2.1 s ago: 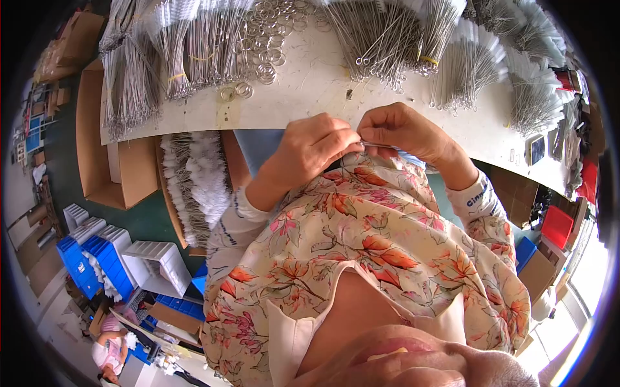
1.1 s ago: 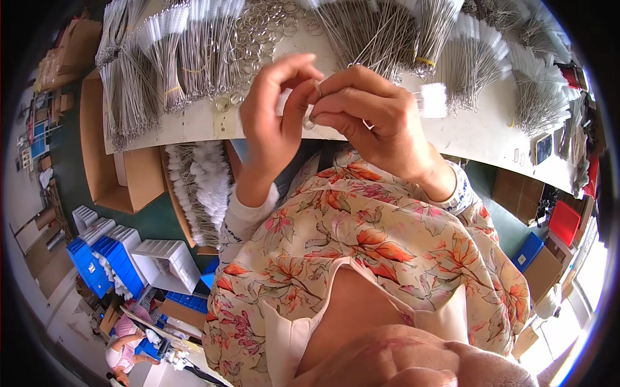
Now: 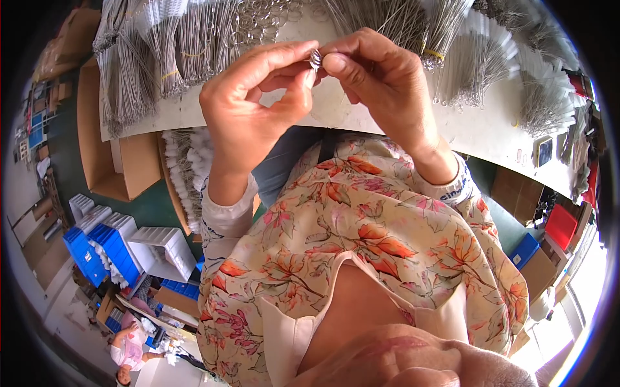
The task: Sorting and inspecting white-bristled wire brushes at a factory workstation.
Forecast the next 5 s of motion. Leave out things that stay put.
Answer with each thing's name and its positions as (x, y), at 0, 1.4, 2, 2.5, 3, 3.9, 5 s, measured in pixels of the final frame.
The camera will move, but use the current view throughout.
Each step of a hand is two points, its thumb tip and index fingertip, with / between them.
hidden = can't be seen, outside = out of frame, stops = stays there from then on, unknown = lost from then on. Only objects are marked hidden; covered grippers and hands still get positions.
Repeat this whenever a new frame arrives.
metal key ring: (315, 60) (288, 97) (294, 95) stops
bunch of white-bristled wire brushes: (327, 64) (372, 96) stops
second bunch of white-bristled wire brushes: hidden hidden hidden (526, 52) (515, 40) (576, 90) (348, 96)
left hand: (306, 74)/(306, 43) (207, 20)/(198, 24) (168, 11)/(172, 6) (132, 60)/(128, 63) (117, 59)/(119, 58) (161, 18)/(184, 1) (339, 166)/(297, 2)
right hand: (328, 63)/(321, 62) (305, 103)/(305, 99) outside (517, 57)/(515, 59) (504, 41)/(503, 41) unknown

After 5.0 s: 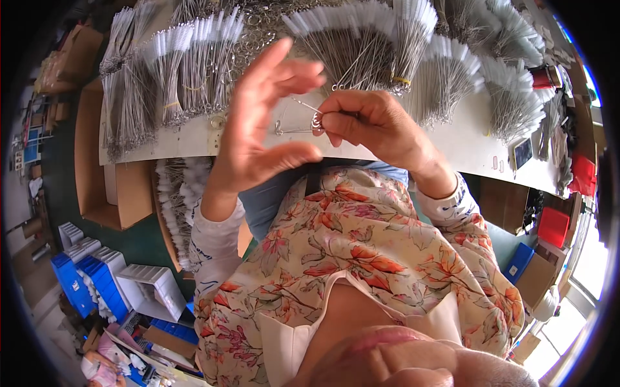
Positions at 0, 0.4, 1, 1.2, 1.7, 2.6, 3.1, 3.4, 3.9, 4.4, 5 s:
metal key ring: (278, 127) (279, 126) (280, 125) (280, 124) (276, 136) (260, 40) outside outside outside outside outside
bunch of white-bristled wire brushes: (302, 131) (302, 131) (302, 131) (351, 127) (341, 138) outside outside outside outside outside outside
second bunch of white-bristled wire brushes: (325, 120) (333, 141) (453, 156) (444, 159) (335, 139) (297, 57) (307, 13) (301, 17) (299, 2) outside outside
left hand: (319, 175)/(282, 41) (320, 147)/(321, 127) (318, 140)/(302, 121) (281, 129)/(270, 123) (266, 132)/(275, 122) (249, 59)/(249, 18) (225, 12)/outside (233, 11)/outside (224, 9)/outside (222, 3)/outside (223, 10)/outside
right hand: (327, 119)/(321, 126) (327, 134)/(323, 147) (423, 152)/(418, 149) (407, 144)/(404, 142) (309, 143)/(305, 141) (306, 60)/(294, 65) (315, 7)/(307, 16) (307, 10)/(295, 23) outside/(288, 9) outside outside

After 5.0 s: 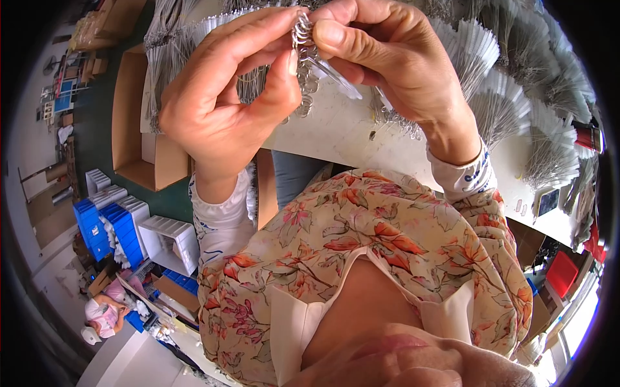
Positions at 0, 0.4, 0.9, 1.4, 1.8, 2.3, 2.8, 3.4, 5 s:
metal key ring: (298, 32) (288, 36) (287, 32) (276, 38) (270, 62) (281, 145) (286, 181) hidden hidden
bunch of white-bristled wire brushes: (331, 75) (330, 96) (321, 89) (297, 91) (291, 106) (240, 144) (235, 147) (234, 147) hidden
second bunch of white-bristled wire brushes: (315, 37) (316, 51) (310, 49) (317, 55) (303, 75) (250, 140) (238, 145) (235, 146) hidden
left hand: (281, 46)/(277, 5) (269, 51)/(271, 10) (277, 46)/(281, 9) (253, 31)/(272, 19) (238, 45)/(264, 36) (183, 75)/(209, 73) (276, 187)/(282, 179) (237, 146)/(228, 137) outside
right hand: (319, 25)/(303, 33) (325, 55)/(313, 55) (320, 41)/(313, 39) (328, 57)/(315, 55) (313, 78)/(306, 75) (271, 101)/(269, 73) (325, 175)/(323, 174) (326, 158)/(327, 160) outside

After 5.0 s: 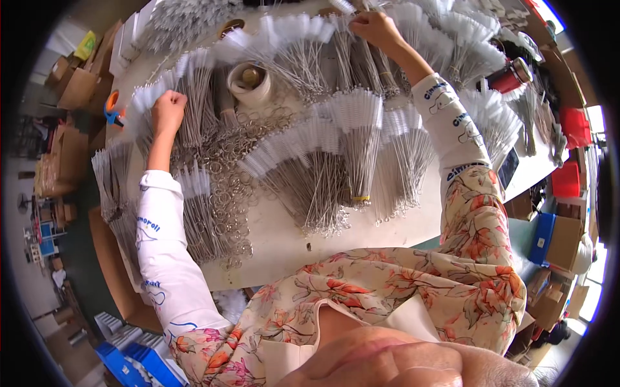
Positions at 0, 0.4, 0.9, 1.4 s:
few white-bristled wire brushes: (167, 89) (160, 73) (132, 148) (167, 177)
white-tipped wire brush: (347, 10) (342, 26) (396, 20) (444, 22)
left hand: (178, 96)/(174, 100) (151, 78)/(152, 77) (140, 176)/(152, 163) (179, 207)/(193, 202)
right hand: (345, 21)/(348, 22) (343, 44)/(351, 38) (439, 22)/(438, 19) (445, 18)/(449, 20)

